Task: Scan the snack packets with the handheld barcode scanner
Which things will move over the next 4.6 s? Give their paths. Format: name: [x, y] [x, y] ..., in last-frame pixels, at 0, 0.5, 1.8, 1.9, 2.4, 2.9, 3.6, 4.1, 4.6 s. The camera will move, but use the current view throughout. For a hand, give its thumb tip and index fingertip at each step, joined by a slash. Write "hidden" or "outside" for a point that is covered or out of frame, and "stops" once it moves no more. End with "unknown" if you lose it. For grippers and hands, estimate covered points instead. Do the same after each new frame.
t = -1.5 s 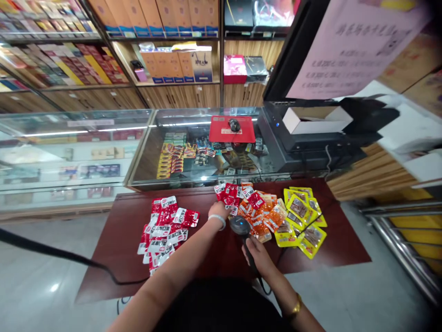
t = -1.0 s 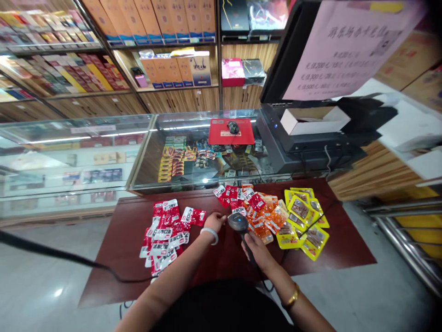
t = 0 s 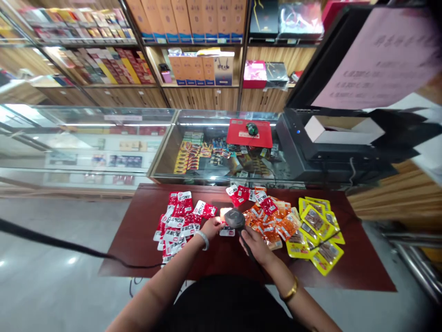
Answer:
handheld barcode scanner: [236, 222] [222, 219] [245, 212] [242, 214] [220, 221] [246, 216] [248, 221] [225, 224] [236, 222]
red and white snack packet: [226, 222] [184, 203] hidden hidden hidden hidden hidden hidden hidden
red and white snack packet: [235, 195] [235, 195] [230, 198] [223, 200] [193, 206] hidden hidden hidden hidden
red and white snack packet: hidden [247, 193] [247, 193] [247, 193] [247, 193] [245, 193] [241, 201] [216, 204] [184, 203]
left hand: [229, 224]/[225, 226] [194, 213]/[190, 204] [226, 199]/[222, 194] [219, 201]/[215, 198] [191, 208]/[184, 207] [237, 197]/[235, 188] [234, 201]/[233, 201] [208, 208]/[209, 210] [192, 206]/[186, 202]
right hand: [242, 230]/[240, 236] [227, 226]/[226, 230] [249, 218]/[249, 227] [247, 219]/[246, 229] [225, 228]/[223, 232] [251, 223]/[250, 232] [253, 227]/[251, 235] [231, 232]/[229, 237] [244, 230]/[241, 234]

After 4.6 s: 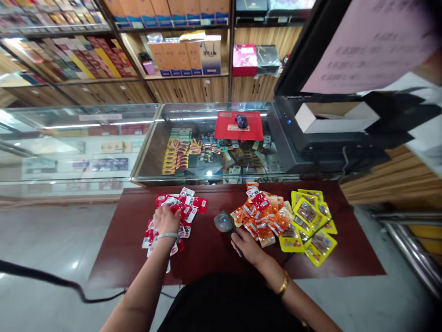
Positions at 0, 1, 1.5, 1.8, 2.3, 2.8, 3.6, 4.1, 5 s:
handheld barcode scanner: [226, 224] [256, 230] [214, 233] [216, 234] [219, 236] [255, 246] [227, 237] [218, 235] [210, 243]
red and white snack packet: [257, 197] [236, 196] [195, 223] [185, 218] [169, 211] hidden hidden hidden hidden
orange snack packet: [240, 216] [240, 216] [240, 216] [240, 216] [240, 216] [242, 215] [209, 234] [201, 228] [198, 223]
left hand: [180, 209]/[174, 206] [235, 199]/[230, 196] [195, 225]/[189, 223] unknown
right hand: [234, 232]/[232, 236] [261, 238]/[259, 246] [219, 244]/[219, 247] unknown

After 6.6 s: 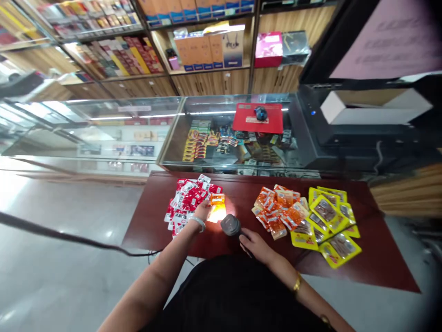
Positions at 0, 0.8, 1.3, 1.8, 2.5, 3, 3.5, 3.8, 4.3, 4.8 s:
handheld barcode scanner: [233, 228] [246, 230] [284, 242] [286, 243] [257, 237] [250, 237] [262, 239] [275, 238] [285, 238] [245, 226]
orange snack packet: [218, 207] [226, 213] [229, 217] [229, 217] hidden hidden hidden hidden hidden hidden
orange snack packet: [264, 198] [264, 198] [269, 199] [269, 200] [234, 216] [228, 223] [218, 218] [222, 215] [222, 215] hidden
orange snack packet: hidden hidden hidden hidden [263, 199] [263, 199] [263, 199] [264, 198] [260, 207] [224, 214]
left hand: [215, 206]/[214, 206] [224, 208]/[221, 194] [268, 217]/[261, 211] [272, 220]/[269, 217] [226, 206]/[224, 208] [234, 224]/[241, 212] [235, 219]/[237, 206] [263, 203]/[258, 203] [251, 199]/[246, 202] [213, 208]/[210, 212]
right hand: [239, 236]/[235, 237] [251, 241]/[247, 239] [291, 253]/[281, 253] [293, 256]/[281, 250] [266, 248]/[260, 250] [257, 248]/[252, 249] [268, 251]/[260, 248] [284, 250]/[275, 251] [294, 249]/[285, 252] [252, 233]/[250, 238]

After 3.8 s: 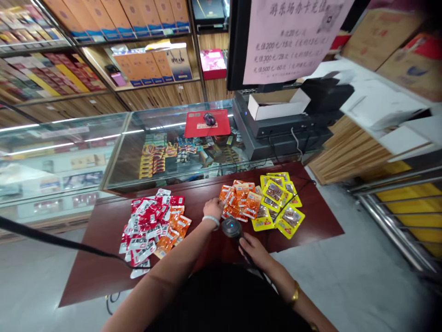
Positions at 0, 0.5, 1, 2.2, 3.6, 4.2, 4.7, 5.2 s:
handheld barcode scanner: [233, 231] [242, 228] [204, 228] [238, 222] [233, 230] [223, 222] hidden hidden
orange snack packet: [225, 196] [221, 206] [187, 224] [172, 225] hidden hidden hidden hidden
orange snack packet: hidden [228, 195] [228, 195] [226, 197] [171, 219] [171, 219] hidden hidden
orange snack packet: hidden hidden hidden hidden [226, 205] [210, 214] [162, 233] [163, 224]
left hand: [224, 202]/[221, 203] [212, 201]/[208, 206] [175, 222]/[173, 227] [217, 196]/[215, 199] [228, 216]/[224, 210] [208, 225]/[203, 222] [176, 244]/[169, 245] [179, 231]/[174, 223]
right hand: [239, 239]/[236, 243] [247, 236]/[245, 241] [209, 233]/[211, 239] [244, 228]/[240, 233] [238, 237]/[235, 240] [227, 228]/[226, 234] unknown

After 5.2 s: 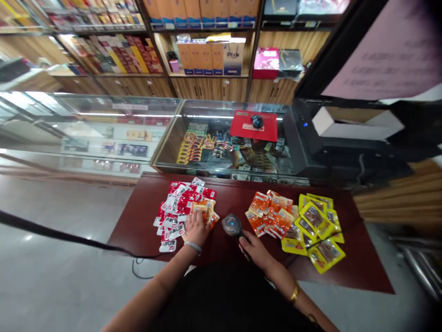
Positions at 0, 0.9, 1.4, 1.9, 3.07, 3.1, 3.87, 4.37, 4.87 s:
handheld barcode scanner: hidden [274, 232] [272, 233] [233, 226] [274, 239] [273, 239] [230, 225] [235, 217] [274, 224]
orange snack packet: [260, 203] [259, 199] hidden hidden [216, 190] stops
orange snack packet: hidden hidden hidden [255, 221] [259, 219] [258, 219] [219, 207] [202, 197] [205, 192]
left hand: [209, 222]/[205, 213] [261, 204]/[251, 195] unknown

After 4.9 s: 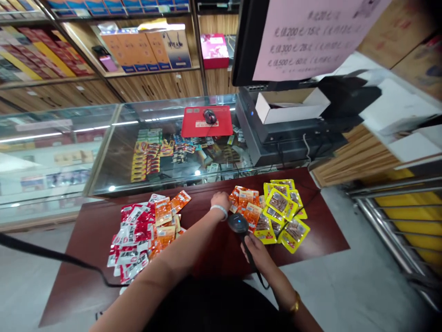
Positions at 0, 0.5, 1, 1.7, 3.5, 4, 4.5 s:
handheld barcode scanner: [240, 227] [221, 233] [185, 246] [220, 239] [187, 254] [206, 245] [251, 240]
orange snack packet: [233, 197] [206, 207] [192, 217] [169, 233] hidden hidden hidden
orange snack packet: hidden [240, 213] [240, 213] [240, 213] [159, 250] [161, 241] [158, 253]
left hand: [233, 202]/[229, 198] [205, 211]/[202, 210] unknown
right hand: [244, 235]/[243, 242] [226, 241]/[225, 244] [189, 257]/[190, 253] [225, 251]/[223, 252] [192, 264]/[192, 258] [211, 258]/[210, 256] [257, 253]/[252, 253]

